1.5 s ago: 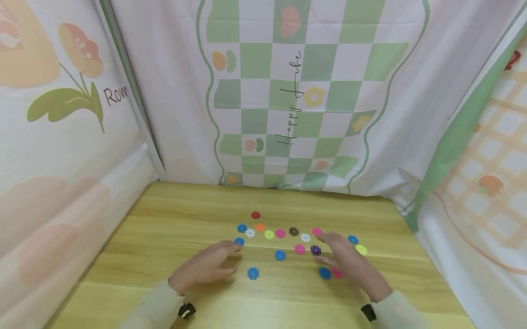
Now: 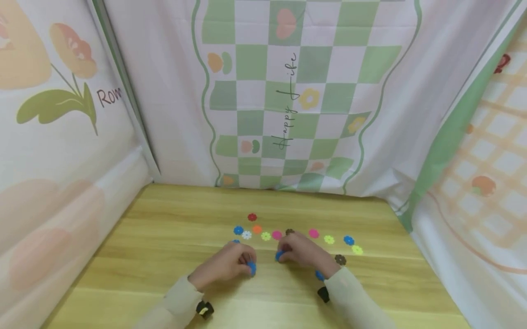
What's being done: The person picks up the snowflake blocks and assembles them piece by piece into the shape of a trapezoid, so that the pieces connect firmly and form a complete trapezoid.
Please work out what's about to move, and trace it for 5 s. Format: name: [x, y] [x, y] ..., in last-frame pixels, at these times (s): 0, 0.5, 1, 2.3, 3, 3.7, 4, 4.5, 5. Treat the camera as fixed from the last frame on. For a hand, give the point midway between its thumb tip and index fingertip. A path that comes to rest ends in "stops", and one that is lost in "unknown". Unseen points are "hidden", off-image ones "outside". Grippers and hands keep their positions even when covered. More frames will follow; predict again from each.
blue snowflake block: [252, 269] [259, 253] [262, 254] [264, 269] [237, 263] [232, 260] [236, 258] [248, 255] [252, 256]
blue snowflake block: [279, 256] [282, 247] [278, 247] [270, 264] [243, 257] [239, 253] [243, 252] [255, 248] [259, 250]
blue snowflake block: [236, 242] [236, 242] [236, 242] [236, 242] [236, 242] [239, 244] [252, 240] [266, 240] [268, 248]
left hand: [265, 269] [270, 250] [272, 251] [276, 263] [247, 258] [242, 254] [247, 254] [258, 251] [263, 252]
right hand: [289, 258] [291, 251] [288, 251] [281, 266] [260, 245] [249, 245] [261, 242] [276, 240] [278, 247]

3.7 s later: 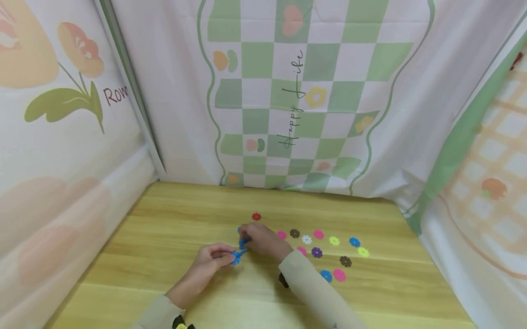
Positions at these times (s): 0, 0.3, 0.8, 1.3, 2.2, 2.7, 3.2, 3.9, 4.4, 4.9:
blue snowflake block: [236, 260] [240, 258] [252, 254] [255, 255] [262, 265] [256, 274] [247, 275] [246, 273] [247, 273] [252, 272]
blue snowflake block: [242, 252] [246, 251] [258, 248] [263, 250] [267, 259] [262, 268] [253, 267] [251, 266] [252, 265] [257, 264]
blue snowflake block: [243, 243] [255, 240] [270, 240] [272, 248] [275, 256] [269, 261] [258, 260] [257, 258] [258, 258] [263, 256]
blue snowflake block: [240, 229] [240, 229] [240, 229] [240, 229] [240, 229] [240, 229] [240, 229] [242, 230] [252, 231] [270, 242]
left hand: [246, 254] [250, 253] [261, 251] [266, 252] [274, 256] [278, 259] [267, 259] [265, 257] [267, 256] [272, 254]
right hand: [253, 245] [265, 242] [280, 240] [282, 248] [284, 253] [278, 258] [266, 229] [253, 233] [265, 230] [283, 240]

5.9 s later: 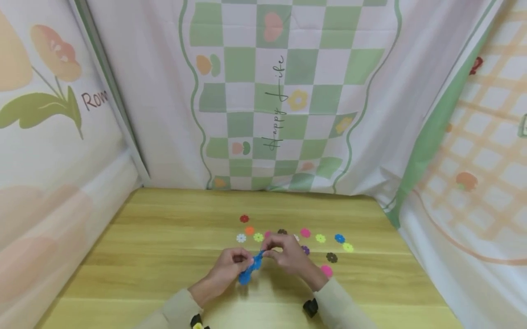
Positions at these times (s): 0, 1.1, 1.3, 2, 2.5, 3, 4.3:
blue snowflake block: [245, 279] [246, 282] [244, 281] [243, 274] [244, 274] [244, 272] [259, 279]
blue snowflake block: [260, 254] [258, 255] [254, 253] [251, 248] [253, 247] [255, 249] [262, 254]
white snowflake block: [241, 238] [241, 238] [241, 238] [243, 239] [257, 234] [261, 237] [264, 245]
left hand: [265, 261] [268, 256] [265, 254] [263, 250] [264, 248] [266, 248] [273, 244]
right hand: [272, 254] [263, 237] [255, 234] [255, 239] [266, 231] [271, 235] [274, 243]

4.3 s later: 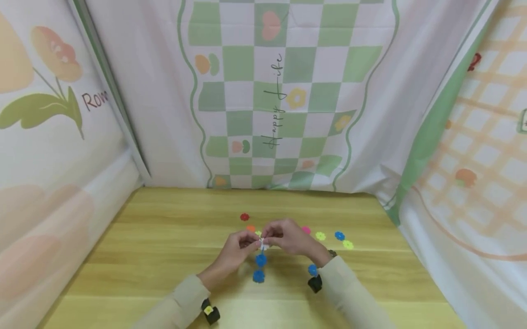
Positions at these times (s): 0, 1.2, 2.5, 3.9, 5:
blue snowflake block: [259, 276] [262, 277] [259, 284] [249, 291] [250, 288]
blue snowflake block: [260, 268] [262, 268] [260, 274] [250, 280] [250, 278]
blue snowflake block: [261, 260] [261, 260] [261, 264] [249, 270] [250, 268]
blue snowflake block: [262, 251] [261, 251] [261, 255] [250, 261] [251, 258]
white snowflake block: [263, 243] [260, 242] [261, 244] [251, 250] [251, 248]
pink snowflake block: hidden [286, 246] [268, 235] [256, 244] [256, 242]
orange snowflake block: [250, 228] [250, 228] [250, 228] [250, 228] [267, 230]
left hand: [272, 242] [268, 242] [270, 244] [259, 250] [259, 249]
right hand: [273, 240] [296, 248] [282, 237] [262, 227] [280, 228]

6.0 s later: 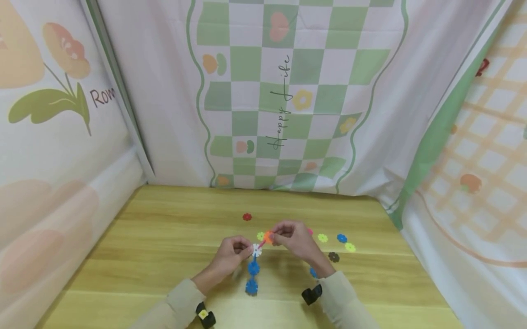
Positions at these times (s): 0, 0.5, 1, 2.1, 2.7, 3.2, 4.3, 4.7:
blue snowflake block: [251, 288] [249, 291] [243, 291] [247, 301] [250, 302] stops
blue snowflake block: [253, 278] [250, 281] [245, 282] [247, 291] [249, 292] stops
blue snowflake block: [254, 269] [251, 272] [248, 273] [246, 280] [247, 282] stops
blue snowflake block: [254, 260] [252, 263] [250, 264] [246, 271] stops
white snowflake block: [256, 250] [254, 253] [253, 255] [246, 261] [245, 262] [244, 262] [247, 262] [248, 262]
pink snowflake block: [261, 245] [259, 247] [259, 249] [251, 253] [249, 253] [248, 254] [251, 253] [252, 253]
orange snowflake block: [268, 238] [265, 241] [265, 244] [257, 247] stops
red snowflake block: [247, 217] [247, 217] [247, 217] [247, 217] [247, 217] [246, 217] [257, 229] [264, 232]
right hand: [281, 236] [277, 240] [277, 241] [268, 243] [261, 218] [258, 218] [267, 228] [274, 231]

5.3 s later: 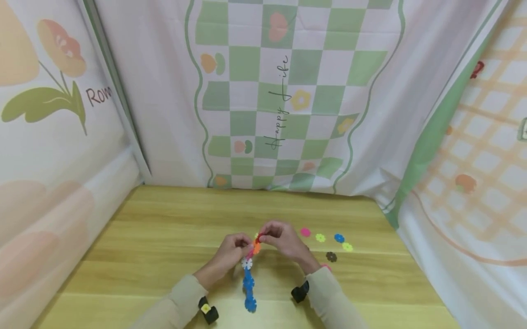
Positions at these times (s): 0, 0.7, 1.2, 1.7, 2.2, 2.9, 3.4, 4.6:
yellow-green snowflake block: [256, 236] [256, 236] [256, 236] [260, 236] [265, 237] [266, 230] [263, 235] [256, 236]
left hand: [265, 247] [263, 252] [260, 249] [259, 248] [260, 248] [263, 248] [263, 250] [265, 235]
right hand: [270, 236] [269, 242] [275, 232] [269, 238] [275, 235] [277, 229] [273, 232] [281, 241]

